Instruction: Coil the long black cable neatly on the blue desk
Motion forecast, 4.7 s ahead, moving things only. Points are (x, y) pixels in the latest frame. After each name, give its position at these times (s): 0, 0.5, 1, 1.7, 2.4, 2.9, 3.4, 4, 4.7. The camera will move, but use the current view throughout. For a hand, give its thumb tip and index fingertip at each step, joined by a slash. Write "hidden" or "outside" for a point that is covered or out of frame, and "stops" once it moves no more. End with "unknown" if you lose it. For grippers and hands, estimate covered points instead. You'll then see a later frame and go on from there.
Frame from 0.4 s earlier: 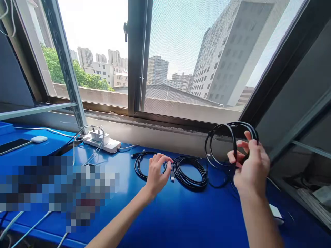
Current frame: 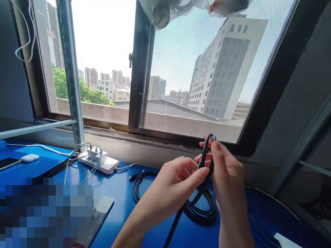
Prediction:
long black cable: (206, 162) (166, 164) (167, 159) (156, 144) (193, 172) (163, 154) (166, 157) (187, 155) (198, 155)
left hand: (211, 169)/(200, 186) (171, 137)/(173, 142) (179, 154)/(173, 147) (86, 129)/(100, 124) unknown
right hand: (211, 140)/(196, 143) (171, 161)/(173, 177) (192, 151)/(187, 158) (316, 163)/(301, 165) (310, 160)/(257, 160) (165, 168)/(173, 142) (192, 146)/(198, 134) (187, 147)/(203, 130) (207, 150)/(209, 138)

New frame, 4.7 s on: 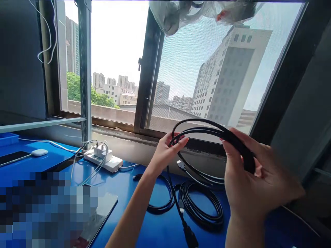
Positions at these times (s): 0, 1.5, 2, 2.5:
long black cable: (209, 148) (215, 149) (201, 148) (201, 134)
left hand: (188, 138)/(183, 136) (210, 164)/(209, 189) (212, 167)/(217, 203) (178, 136)/(186, 140)

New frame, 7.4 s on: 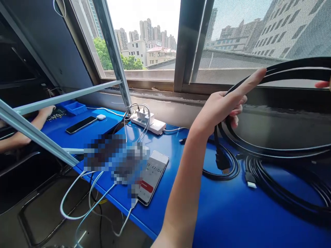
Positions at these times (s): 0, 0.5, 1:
long black cable: (277, 110) (274, 111) (280, 101)
left hand: (264, 76)/(246, 107) (248, 83)/(265, 113) (234, 99)/(232, 108)

